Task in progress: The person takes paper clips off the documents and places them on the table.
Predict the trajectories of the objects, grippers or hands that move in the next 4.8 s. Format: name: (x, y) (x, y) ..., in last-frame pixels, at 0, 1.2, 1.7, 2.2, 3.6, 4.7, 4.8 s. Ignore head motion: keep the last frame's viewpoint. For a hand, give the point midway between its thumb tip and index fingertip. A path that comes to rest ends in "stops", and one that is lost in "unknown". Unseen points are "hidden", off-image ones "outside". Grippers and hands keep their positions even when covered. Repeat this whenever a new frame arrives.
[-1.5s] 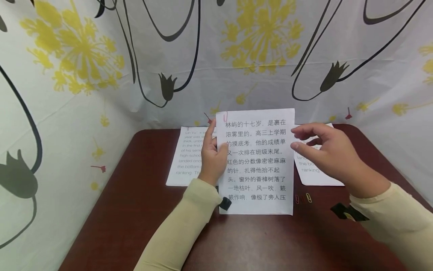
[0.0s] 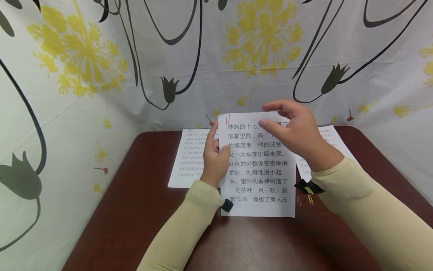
pink paper clip: (227, 119) (228, 119) (228, 120) (229, 120) (230, 118) (231, 111) (231, 111)
right hand: (265, 115) (244, 116) (238, 119) (235, 119) (232, 118) (233, 112) (234, 112)

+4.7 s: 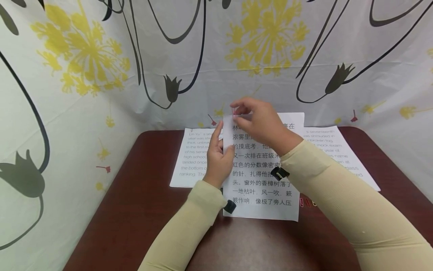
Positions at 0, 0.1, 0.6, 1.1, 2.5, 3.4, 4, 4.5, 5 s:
pink paper clip: (234, 111) (235, 111) (240, 109) (250, 107) (275, 130) (288, 141) (298, 152) (306, 161) (315, 169)
right hand: (237, 112) (237, 111) (242, 108) (250, 104) (277, 131) (289, 142) (300, 152) (309, 161) (319, 170)

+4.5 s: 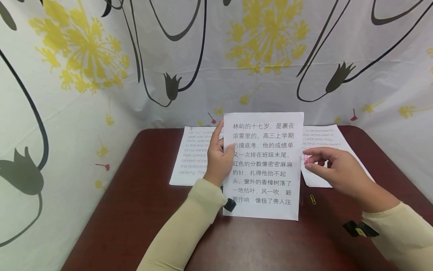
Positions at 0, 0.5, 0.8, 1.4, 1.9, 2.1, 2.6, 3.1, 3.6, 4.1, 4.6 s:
pink paper clip: (306, 160) (315, 168) (320, 171) (322, 185) (321, 190) (322, 192) (320, 196) stops
right hand: (309, 160) (319, 169) (323, 172) (324, 184) (323, 191) (323, 193) (322, 197) (321, 201) (321, 201) (319, 188) (308, 159)

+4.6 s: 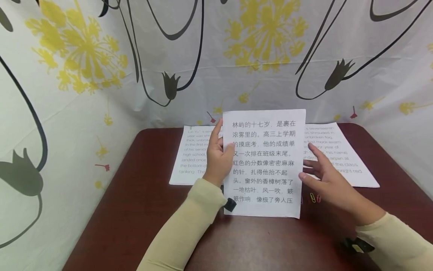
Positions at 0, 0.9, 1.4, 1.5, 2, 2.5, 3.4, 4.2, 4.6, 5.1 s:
document with Chinese text: (263, 163) (262, 162) (264, 159) (265, 156) (268, 146) (274, 137) (266, 150) stops
left hand: (230, 131) (225, 129) (228, 131) (230, 131) (236, 135) (244, 141) (242, 157) (240, 159) (240, 156) (237, 154)
right hand: (308, 158) (300, 170) (305, 163) (305, 161) (308, 153) (313, 144) (299, 148) (297, 153) (298, 153) (298, 150)

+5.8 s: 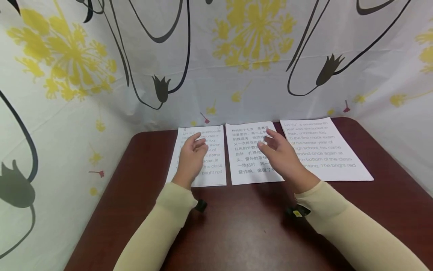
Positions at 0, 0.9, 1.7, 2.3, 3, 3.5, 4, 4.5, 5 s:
left hand: (207, 137) (180, 138) (176, 145) (175, 147) (173, 147) stops
right hand: (267, 135) (237, 124) (224, 147) (220, 152) (222, 152) stops

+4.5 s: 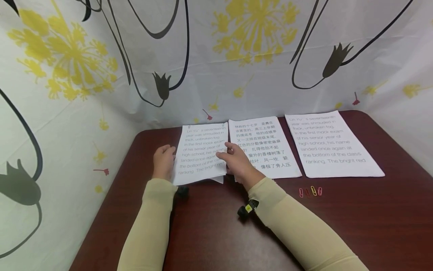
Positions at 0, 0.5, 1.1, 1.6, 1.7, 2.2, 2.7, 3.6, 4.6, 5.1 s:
right hand: (225, 147) (226, 147) (223, 156) (227, 151) stops

